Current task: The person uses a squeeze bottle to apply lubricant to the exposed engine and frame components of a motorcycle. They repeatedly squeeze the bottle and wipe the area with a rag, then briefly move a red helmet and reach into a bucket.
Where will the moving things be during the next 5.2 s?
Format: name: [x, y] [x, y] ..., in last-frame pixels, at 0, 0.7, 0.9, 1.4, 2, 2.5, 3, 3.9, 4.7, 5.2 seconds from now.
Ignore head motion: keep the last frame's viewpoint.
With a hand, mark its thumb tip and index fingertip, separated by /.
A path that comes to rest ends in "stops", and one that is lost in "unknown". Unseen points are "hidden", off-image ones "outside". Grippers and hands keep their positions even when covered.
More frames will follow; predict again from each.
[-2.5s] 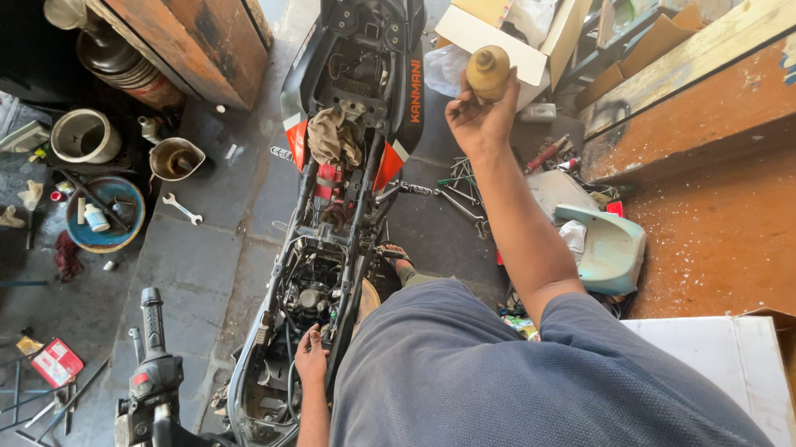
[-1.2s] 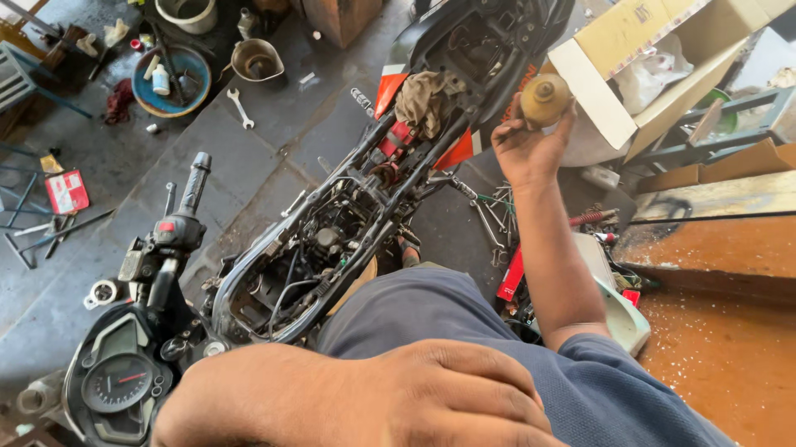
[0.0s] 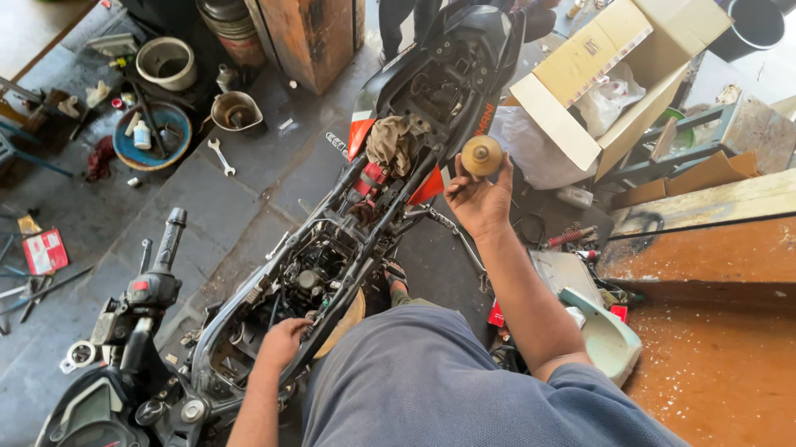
yellow squeeze bottle: [481, 158] [478, 168] [457, 176] [362, 236] [345, 278] [341, 276] [352, 278] [349, 287] [343, 292] [342, 294]
pointed nozzle cap: [480, 153] [477, 163] [455, 172] [351, 248] [326, 304] [320, 306] [326, 302] [326, 311] [325, 316] [324, 319]
thin grey hose: [272, 317] [265, 339] [265, 339] [270, 335] [268, 341] [275, 330] [272, 341] [275, 357] stops
left hand: [305, 328]/[311, 320] [304, 330]/[320, 319] [308, 326]/[317, 314] [312, 325]/[322, 312] [313, 307]/[312, 304] [327, 314]/[330, 305] [318, 307]/[321, 304] [327, 323]/[325, 316] stops
right hand: [509, 152]/[471, 153] [507, 163]/[468, 165] [482, 170]/[446, 174] [375, 222]/[352, 238] [347, 266]/[346, 270] [339, 267]/[343, 265] [351, 275]/[354, 263] [345, 296]/[354, 263] [339, 305]/[346, 268] [338, 307]/[343, 270]

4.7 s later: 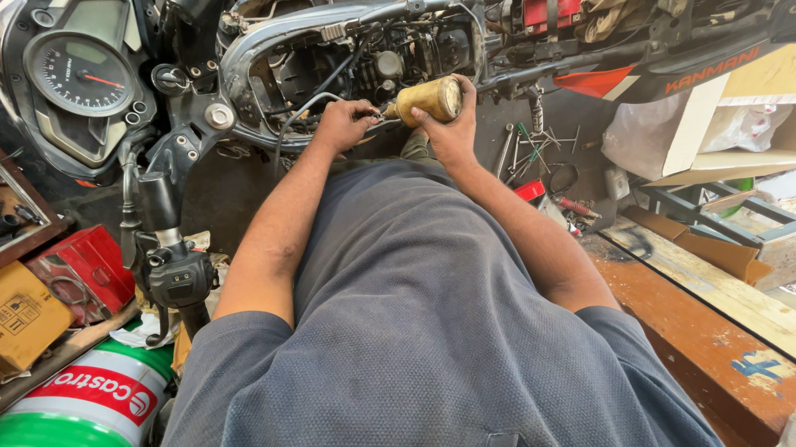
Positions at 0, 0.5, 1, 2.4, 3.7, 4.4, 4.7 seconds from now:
yellow squeeze bottle: [428, 102] [425, 103] [423, 105] [396, 119] [395, 144] [404, 145] [407, 143]
pointed nozzle cap: [389, 110] [387, 113] [385, 115] hidden [368, 128] [376, 129] [378, 129]
left hand: [377, 120]/[377, 109] [377, 122]/[377, 112] [377, 123]/[378, 112] [369, 120]/[370, 110] [363, 128]/[367, 119] stops
right hand: [413, 112]/[451, 78] [411, 113]/[447, 78] [409, 115]/[444, 80] [384, 144]/[408, 92] [397, 165]/[409, 138] [405, 165]/[420, 132] [406, 162]/[419, 137]

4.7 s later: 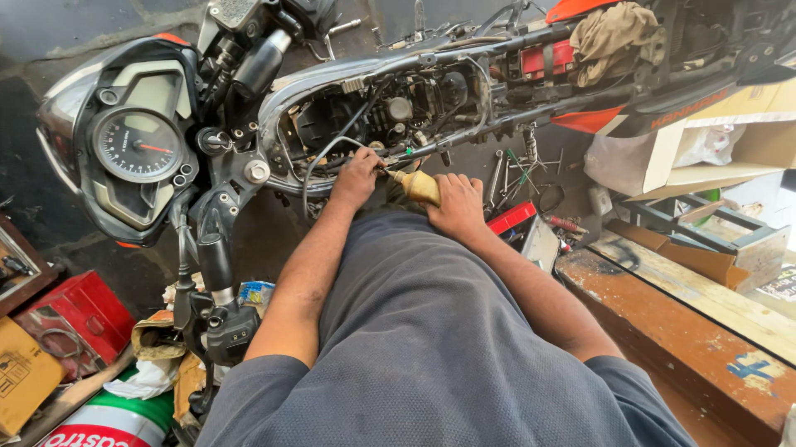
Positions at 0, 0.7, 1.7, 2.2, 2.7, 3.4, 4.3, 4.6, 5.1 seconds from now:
yellow squeeze bottle: [423, 187] [421, 186] [425, 182] [423, 183] [424, 183] [419, 177] stops
thin grey hose: [322, 151] [329, 143] [324, 148] [325, 147] [325, 147] [330, 140] stops
right hand: [423, 204]/[434, 181] [419, 204]/[435, 184] [427, 201]/[433, 172] [425, 201]/[432, 177] [424, 200]/[433, 179] [424, 201]/[435, 167] [430, 191]/[432, 172] stops

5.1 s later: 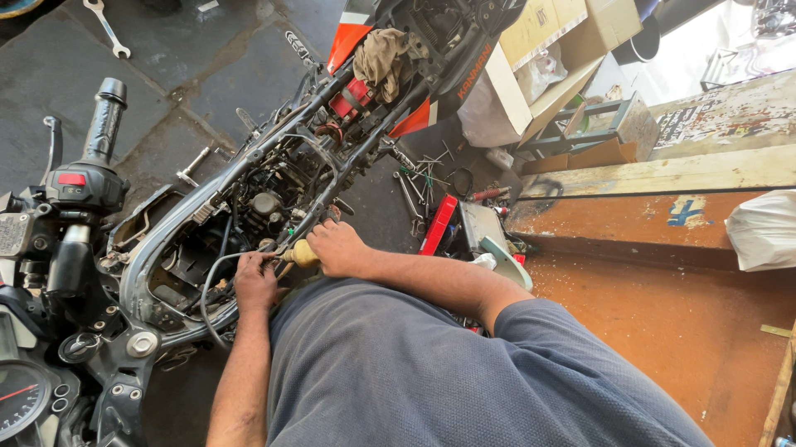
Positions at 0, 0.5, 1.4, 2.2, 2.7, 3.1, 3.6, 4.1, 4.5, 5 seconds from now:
yellow squeeze bottle: [306, 252] [306, 251] [316, 253] [316, 257] [317, 256] [316, 256] [315, 257] [330, 248] [372, 235] [473, 221]
pointed nozzle cap: [285, 255] [284, 255] [292, 256] [292, 259] [293, 258] [291, 258] [290, 259] [302, 249] [355, 211] [442, 216]
thin grey hose: [214, 266] [210, 272] [212, 279] [212, 278] [212, 277] [213, 278] [212, 279] [210, 279] [215, 281] [237, 264]
left hand: [272, 258]/[272, 252] [269, 258]/[272, 248] [274, 261]/[276, 253] [275, 263]/[275, 255] [274, 263]/[276, 255] [275, 263]/[275, 255] [275, 264]/[277, 256] [273, 262]/[274, 254] [277, 259]/[267, 245] [480, 225]/[475, 199]
right hand: [324, 259]/[317, 244] [325, 261]/[316, 243] [330, 269]/[322, 238] [329, 271]/[327, 248] [329, 271]/[328, 250] [329, 271]/[328, 250] [329, 271]/[326, 248] [335, 267]/[334, 234] [373, 252]/[364, 224] [480, 223]/[420, 228]

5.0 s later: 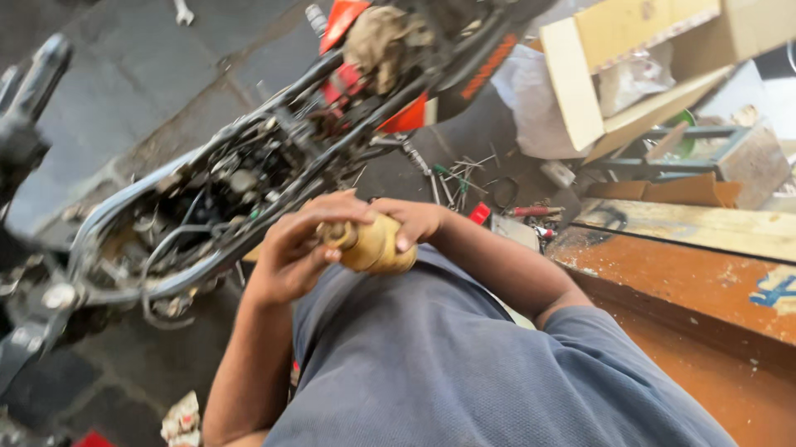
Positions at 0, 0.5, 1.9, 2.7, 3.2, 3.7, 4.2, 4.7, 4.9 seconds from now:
yellow squeeze bottle: [377, 245] [457, 186] [557, 106] [567, 144] [561, 144] [571, 139] [558, 144] [532, 154] [522, 164]
pointed nozzle cap: [336, 232] [416, 183] [549, 68] [513, 148] [505, 159] [583, 105] [564, 111] [513, 140] [518, 146]
left hand: [341, 254]/[355, 221] [447, 203]/[416, 177] [394, 90]/[443, 75] [492, 170]/[478, 170] [496, 171]/[485, 169] [505, 151]/[505, 107] [542, 153]/[526, 120] [560, 158]/[555, 96] [547, 156]/[574, 108]
right hand: [399, 247]/[343, 238] [440, 215]/[461, 156] [527, 137]/[570, 84] [565, 165]/[579, 127] [565, 161]/[572, 131] [551, 167]/[566, 122] [540, 173]/[553, 123] [513, 187]/[534, 130] [507, 194]/[527, 135]

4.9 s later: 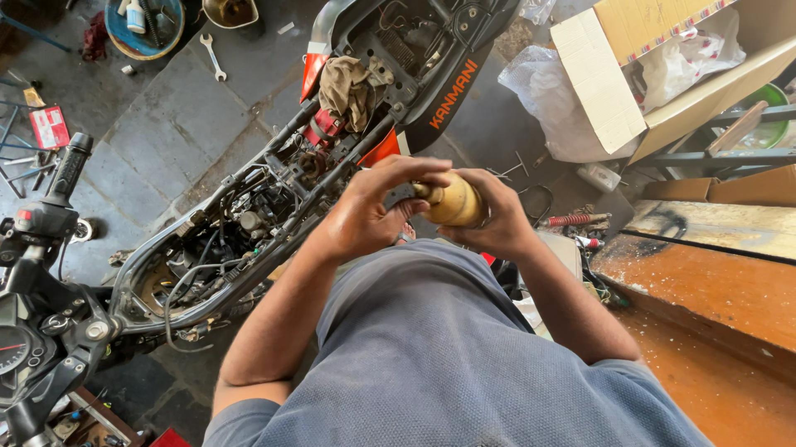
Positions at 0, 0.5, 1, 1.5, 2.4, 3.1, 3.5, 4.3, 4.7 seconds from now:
yellow squeeze bottle: [453, 201] [427, 210] [438, 189] [608, 137] [739, 422] outside outside [433, 266] [409, 246]
pointed nozzle cap: [425, 191] [412, 209] [343, 196] [321, 227] [279, 272] [283, 281] [281, 278] [335, 225] [387, 248]
left hand: [432, 205]/[445, 160] [384, 219]/[416, 202] [374, 190]/[372, 175] [338, 226]/[332, 221] [297, 262]/[288, 256] [303, 271]/[294, 263] [300, 264]/[289, 261] [338, 228]/[340, 216] [392, 253]/[385, 230]
right hand: [442, 231]/[452, 173] [420, 238]/[429, 182] [428, 216]/[455, 163] [572, 170]/[620, 108] [751, 432]/outside [633, 414]/outside outside [434, 293]/[433, 228] [412, 273]/[408, 220]

